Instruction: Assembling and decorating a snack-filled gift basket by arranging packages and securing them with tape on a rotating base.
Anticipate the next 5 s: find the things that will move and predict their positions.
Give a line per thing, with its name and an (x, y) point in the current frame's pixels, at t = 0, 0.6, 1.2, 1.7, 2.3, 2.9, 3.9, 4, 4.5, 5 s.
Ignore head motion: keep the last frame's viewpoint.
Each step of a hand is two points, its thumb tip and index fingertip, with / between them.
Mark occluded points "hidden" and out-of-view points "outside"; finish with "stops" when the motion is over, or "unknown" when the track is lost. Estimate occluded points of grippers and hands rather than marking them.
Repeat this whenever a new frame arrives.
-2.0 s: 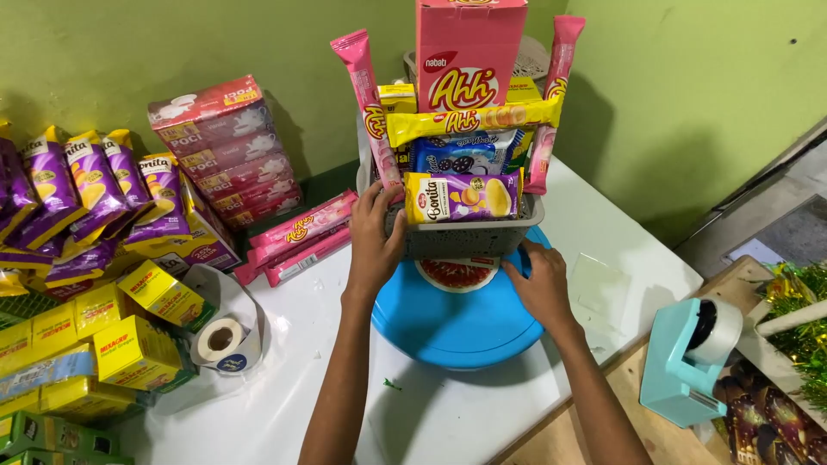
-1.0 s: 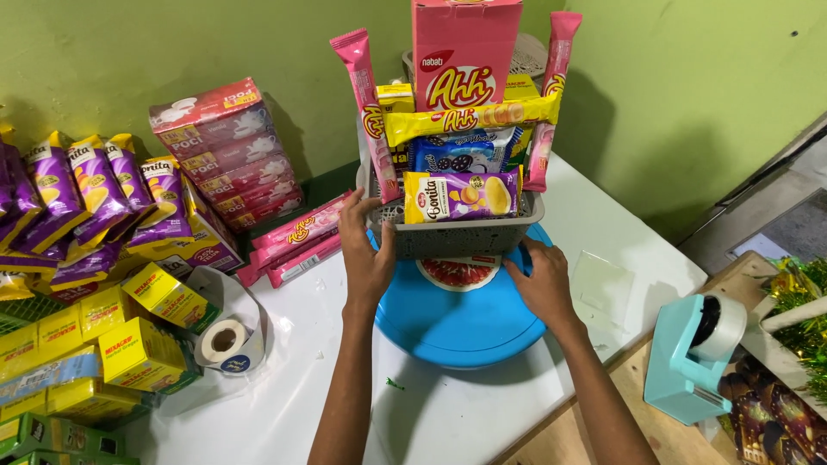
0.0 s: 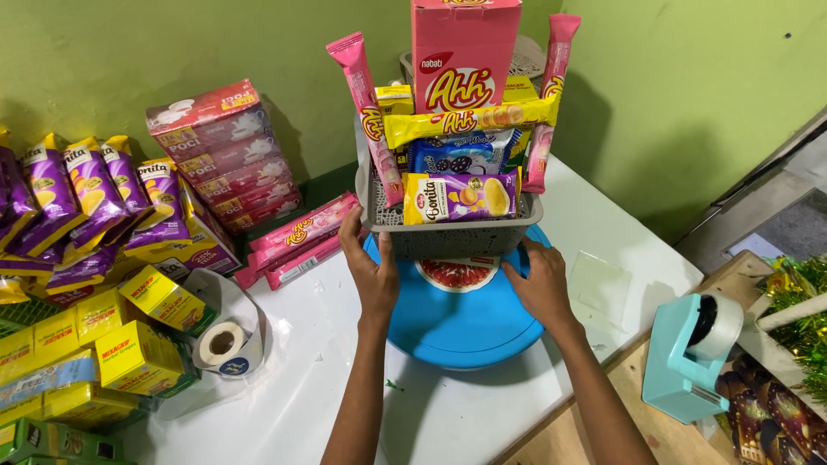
left hand: (384, 232)/(360, 207) (372, 249)/(370, 231) (379, 253)/(376, 237) (381, 254)/(375, 233) stops

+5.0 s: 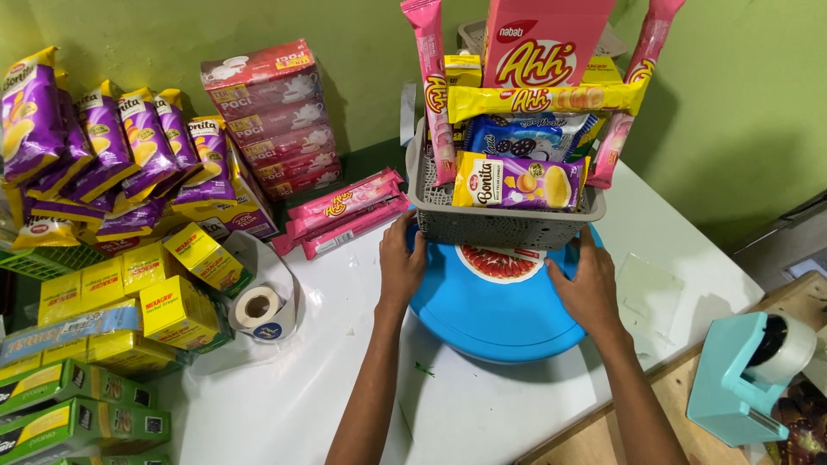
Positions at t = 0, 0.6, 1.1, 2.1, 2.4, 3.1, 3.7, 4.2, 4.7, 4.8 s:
left hand: (420, 234)/(417, 209) (421, 235)/(418, 212) (421, 234)/(419, 214) (421, 238)/(419, 217) (421, 237)/(419, 216) (418, 237)/(418, 215) (417, 235)/(419, 216) (403, 222)/(413, 212) (396, 222)/(405, 218) (394, 222)/(404, 214)
right hand: (547, 262)/(581, 222) (547, 261)/(578, 222) (547, 261)/(576, 224) (548, 264)/(573, 230) (548, 261)/(572, 229) (556, 258)/(568, 250) (558, 259)/(565, 278) (549, 259)/(562, 284) (550, 287)/(567, 290) (522, 300)/(542, 311)

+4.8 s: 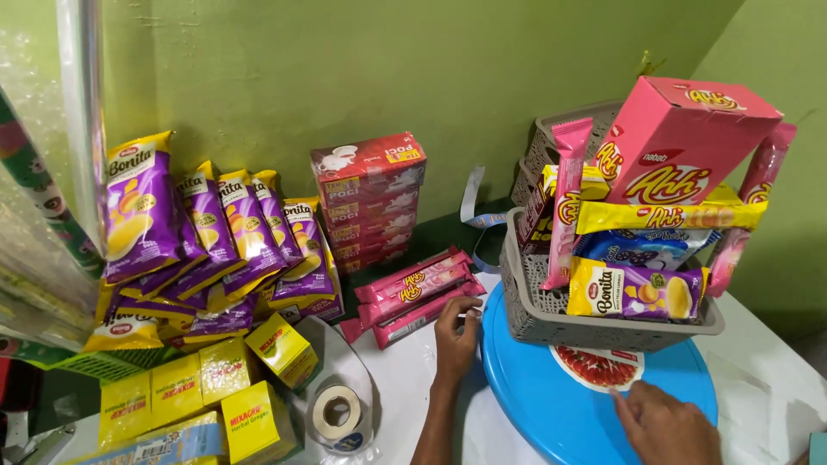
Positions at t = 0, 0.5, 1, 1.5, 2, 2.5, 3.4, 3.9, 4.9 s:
light blue printed ribbon strip: (474, 214) (474, 214) (475, 211) (478, 204) (467, 214) (453, 284) (415, 282) (411, 282) (409, 280)
left hand: (473, 311)/(481, 303) (433, 305)/(434, 281) (435, 306)/(440, 289) (441, 307)/(448, 294) (441, 305)/(438, 292) (459, 307)/(452, 271) (413, 279)/(413, 270) (408, 286)/(401, 273) (400, 288)/(390, 277)
right hand: (608, 401)/(632, 415) (468, 294)/(461, 274) (448, 249)/(458, 237) (451, 237)/(462, 216) (436, 269)/(434, 233) (464, 345)/(447, 311) (503, 391)/(479, 344) (507, 393)/(480, 342) (521, 401)/(486, 348)

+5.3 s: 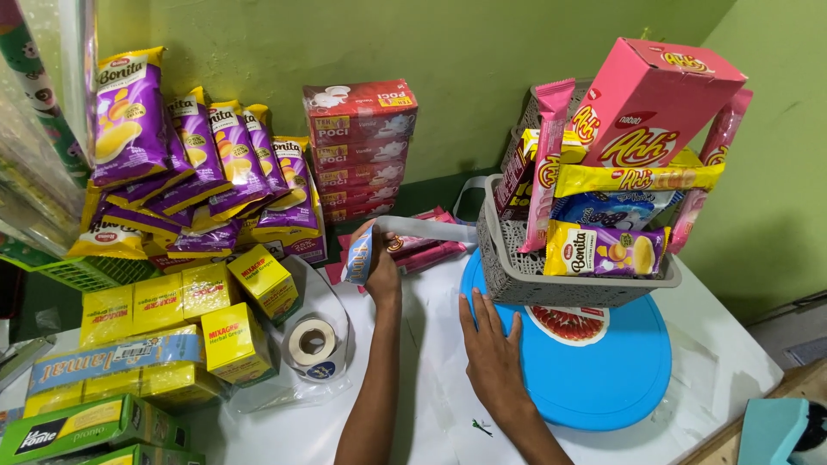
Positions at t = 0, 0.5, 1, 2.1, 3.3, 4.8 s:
light blue printed ribbon strip: (394, 227) (391, 231) (395, 261) (395, 261) (384, 273) (402, 295)
left hand: (380, 231)/(374, 222) (376, 233)/(363, 221) (468, 288)/(465, 271) (473, 257)/(476, 250) (457, 233)/(459, 233) (469, 274)/(469, 267)
right hand: (489, 352)/(461, 298) (487, 349)/(463, 298) (480, 356)/(468, 313) (486, 340)/(476, 293) (477, 340)/(474, 282) (637, 331)/(662, 336)

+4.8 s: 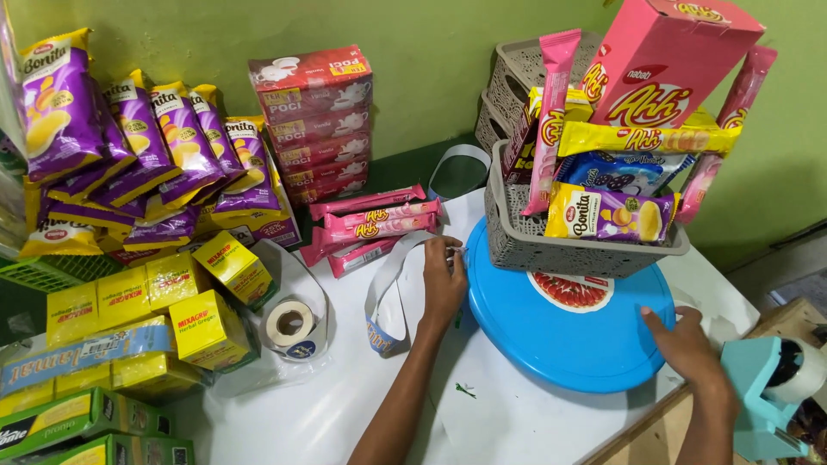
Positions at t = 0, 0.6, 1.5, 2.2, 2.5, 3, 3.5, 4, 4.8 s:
light blue printed ribbon strip: (389, 278) (387, 288) (378, 301) (378, 304) (403, 274) (487, 255) (626, 248) (647, 269) (578, 250)
left hand: (460, 252)/(460, 245) (448, 251)/(451, 244) (433, 250)/(435, 245) (420, 234)/(419, 227) (452, 230)/(450, 226) (472, 253)/(452, 204) (494, 299)/(510, 258) (481, 269)/(515, 246) (514, 272)/(534, 253)
right hand: (647, 306)/(678, 309) (666, 317)/(694, 314) (627, 307)/(631, 325) (503, 325)/(505, 338) (450, 270)/(455, 255) (489, 259)/(484, 254) (721, 241)/(722, 230) (714, 241)/(708, 213) (669, 285)/(600, 215)

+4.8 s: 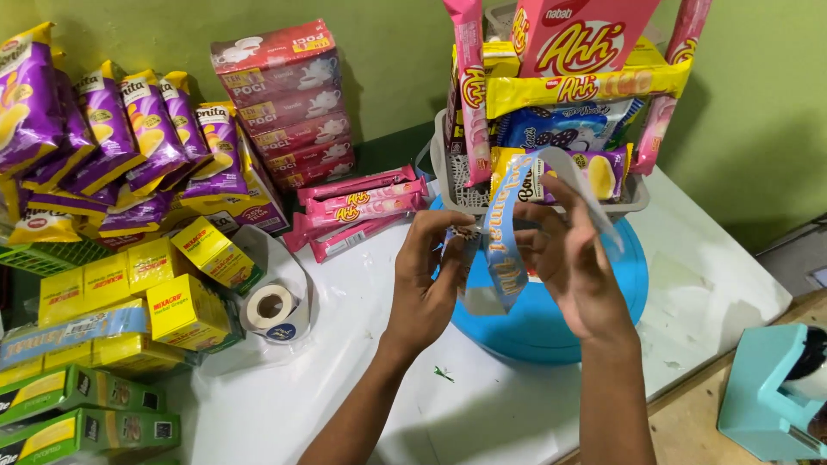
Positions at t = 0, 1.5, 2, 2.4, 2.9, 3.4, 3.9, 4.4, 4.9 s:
light blue printed ribbon strip: (510, 213) (570, 244) (566, 254) (566, 257) (566, 264) (570, 265) (568, 270) (574, 281) (578, 286)
left hand: (456, 240)/(471, 219) (554, 263)/(561, 254) (546, 273)/(554, 257) (544, 275)/(551, 261) (541, 279)/(550, 264) (543, 272)/(550, 266) (547, 274)/(548, 268) (553, 280)/(553, 275) (553, 284)/(555, 279)
right hand: (593, 239)/(543, 180) (567, 246)/(561, 265) (559, 258)/(556, 268) (557, 261)/(554, 274) (557, 268)/(555, 280) (562, 269)/(558, 281) (570, 282)/(562, 289) (579, 295)/(586, 305) (594, 301)/(602, 309)

